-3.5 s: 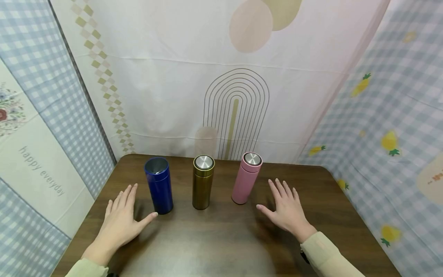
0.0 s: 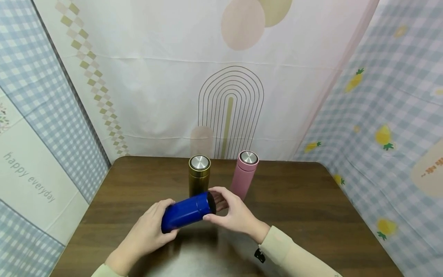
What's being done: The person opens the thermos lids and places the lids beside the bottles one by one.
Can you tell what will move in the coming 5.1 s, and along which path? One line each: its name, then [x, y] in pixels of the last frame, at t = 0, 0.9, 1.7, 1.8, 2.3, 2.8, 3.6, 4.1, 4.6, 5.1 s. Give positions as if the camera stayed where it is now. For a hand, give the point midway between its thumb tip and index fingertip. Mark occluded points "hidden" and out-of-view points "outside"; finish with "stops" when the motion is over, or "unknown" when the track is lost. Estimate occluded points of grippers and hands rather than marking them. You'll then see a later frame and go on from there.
blue thermos bottle: [179, 216] [188, 217] [185, 219] [185, 219] [186, 224] [188, 221] [187, 222] [185, 220] stops
blue thermos lid: [206, 204] [218, 205] [216, 207] [216, 206] [216, 209] [216, 208] [218, 213] [221, 216] [219, 215] [219, 212]
left hand: [178, 216] [192, 216] [190, 219] [190, 220] [193, 224] [194, 218] [195, 220] [196, 218] stops
right hand: [209, 204] [214, 201] [213, 204] [214, 204] [214, 206] [216, 205] [217, 212] [219, 213] [216, 214] [220, 209]

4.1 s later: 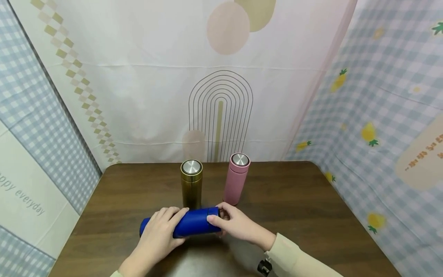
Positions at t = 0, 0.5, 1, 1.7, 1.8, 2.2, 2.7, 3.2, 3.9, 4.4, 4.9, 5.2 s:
blue thermos bottle: [179, 225] [178, 225] [177, 222] [178, 221] [179, 222] [175, 225] [173, 224] [172, 222] [173, 221] [173, 220] [171, 223] [170, 226]

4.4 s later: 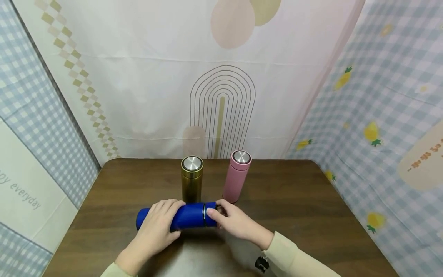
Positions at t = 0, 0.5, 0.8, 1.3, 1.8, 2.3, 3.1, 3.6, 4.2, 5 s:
blue thermos bottle: [173, 217] [170, 221] [169, 223] [170, 222] [170, 220] [169, 221] [168, 220] [167, 215] [149, 196] [152, 192]
blue thermos lid: [211, 214] [208, 215] [208, 217] [209, 217] [207, 215] [208, 220] [210, 216] [216, 212] [203, 223] [191, 232]
left hand: [185, 216] [183, 220] [183, 222] [183, 220] [183, 219] [182, 220] [181, 219] [172, 214] [153, 191] [155, 187]
right hand: [211, 209] [208, 207] [207, 214] [209, 208] [206, 209] [207, 219] [208, 217] [213, 212] [200, 220] [188, 228]

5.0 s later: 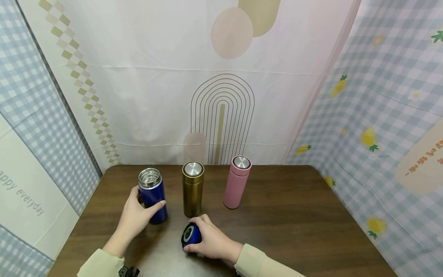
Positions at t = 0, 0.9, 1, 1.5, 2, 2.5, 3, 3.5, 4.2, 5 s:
blue thermos bottle: [154, 197] [155, 187] stops
blue thermos lid: [192, 237] [176, 230] stops
gold thermos bottle: [192, 195] [192, 195] [192, 195] [192, 195] [192, 195] [192, 195] [192, 195] [195, 201] [195, 201] [189, 205]
gold thermos lid: [193, 172] [193, 172] [193, 172] [193, 172] [193, 172] [193, 172] [192, 171] [200, 179] [215, 184] [223, 199]
left hand: [156, 192] [155, 185] [154, 186] [152, 197] [164, 206] [183, 199] [191, 190] [194, 195] [200, 200] [193, 204]
right hand: [188, 233] [177, 229] [178, 228] [197, 220] [211, 201] [207, 183] [198, 175] [198, 180] [213, 186] [220, 197]

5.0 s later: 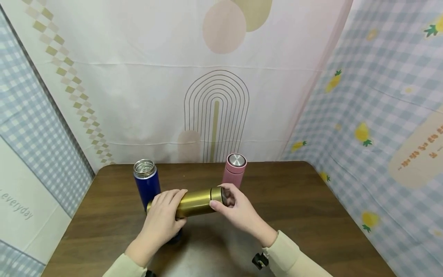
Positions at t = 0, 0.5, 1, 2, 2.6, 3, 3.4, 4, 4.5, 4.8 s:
gold thermos bottle: [184, 205] [181, 206] [180, 206] [179, 212] [174, 209] stops
gold thermos lid: [219, 198] [216, 199] [216, 200] [213, 204] [212, 204] stops
left hand: [188, 204] [185, 205] [184, 206] [182, 210] [179, 208] stops
right hand: [216, 196] [213, 198] [213, 200] [209, 203] [213, 200] [211, 201] [214, 199] [210, 201] [213, 197] [211, 200]

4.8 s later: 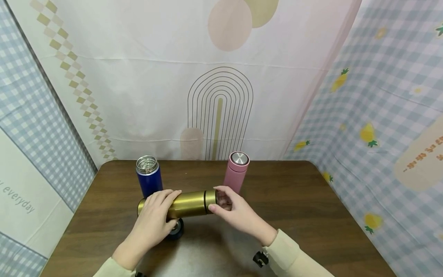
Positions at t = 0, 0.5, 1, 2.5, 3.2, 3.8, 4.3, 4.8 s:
gold thermos lid: [212, 201] [214, 203] [213, 202] [215, 204] [214, 204] [213, 206] [214, 204] [215, 210]
right hand: [213, 198] [216, 194] [213, 197] [215, 196] [213, 200] [214, 201] [214, 198] [213, 207]

